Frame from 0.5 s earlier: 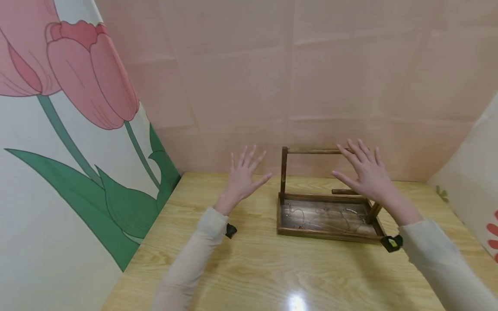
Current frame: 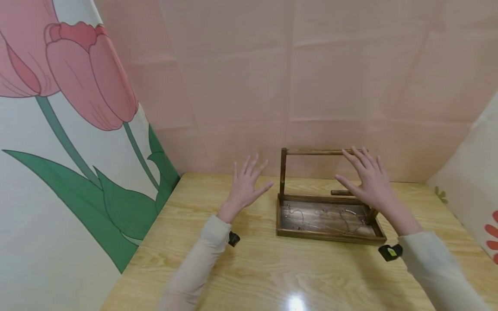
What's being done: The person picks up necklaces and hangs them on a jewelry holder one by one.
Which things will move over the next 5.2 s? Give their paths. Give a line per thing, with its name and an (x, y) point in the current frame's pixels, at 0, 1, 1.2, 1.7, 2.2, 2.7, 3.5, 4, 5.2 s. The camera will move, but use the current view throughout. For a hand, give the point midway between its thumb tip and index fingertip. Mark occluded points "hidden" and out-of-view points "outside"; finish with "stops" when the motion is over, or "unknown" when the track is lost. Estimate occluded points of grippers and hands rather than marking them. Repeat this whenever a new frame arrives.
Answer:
left hand: (279, 172) (282, 183) (283, 185) (283, 192) (286, 198) (287, 201) (291, 205) (292, 207) unknown
right hand: (350, 164) (357, 172) (359, 175) (363, 182) (365, 191) (366, 197) (365, 205) (364, 209) (363, 211)

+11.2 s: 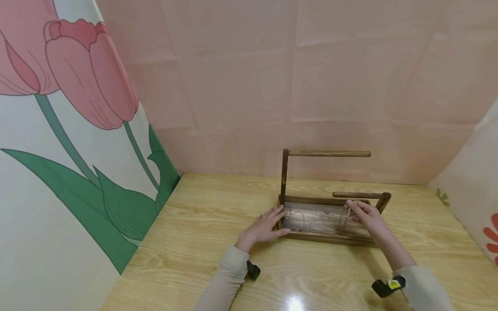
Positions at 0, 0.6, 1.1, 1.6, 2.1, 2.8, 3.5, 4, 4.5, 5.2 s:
thin silver chain necklace: (344, 221) (341, 220) (335, 219) (332, 215) (330, 210) (327, 205) (329, 197) (327, 193) (326, 187) (332, 179)
right hand: (356, 205) (353, 203) (349, 200) (348, 195) (346, 191) (342, 185) (344, 175) (342, 171) (342, 166) (347, 159)

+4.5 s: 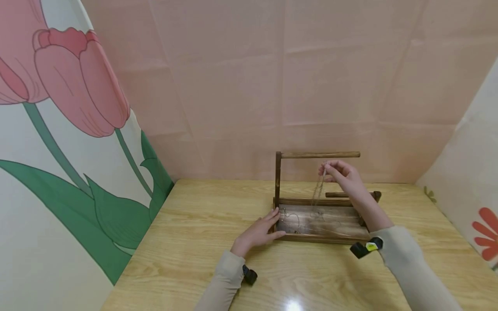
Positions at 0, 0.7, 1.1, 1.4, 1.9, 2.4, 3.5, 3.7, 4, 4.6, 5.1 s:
thin silver chain necklace: (318, 187) (324, 179) (328, 179) (330, 180) (337, 179) (342, 178) (353, 179) (355, 179) (357, 179) (358, 177) (357, 171)
right hand: (333, 166) (338, 159) (342, 159) (345, 159) (351, 158) (357, 158) (370, 160) (371, 159) (373, 159) (373, 155) (372, 148)

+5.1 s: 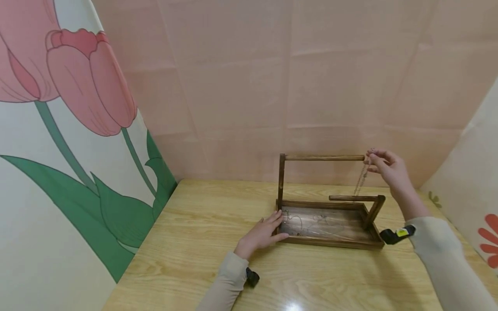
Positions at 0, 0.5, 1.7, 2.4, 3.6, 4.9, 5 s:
thin silver chain necklace: (362, 177) (362, 176) (356, 175) (349, 173) (337, 179) (327, 175) (327, 175)
right hand: (378, 155) (377, 153) (371, 150) (363, 148) (353, 154) (342, 149) (342, 149)

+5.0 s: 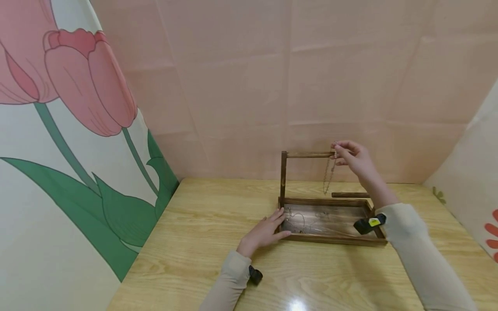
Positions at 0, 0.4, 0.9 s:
thin silver chain necklace: (328, 172) (324, 175) (319, 176)
right hand: (343, 146) (338, 149) (333, 151)

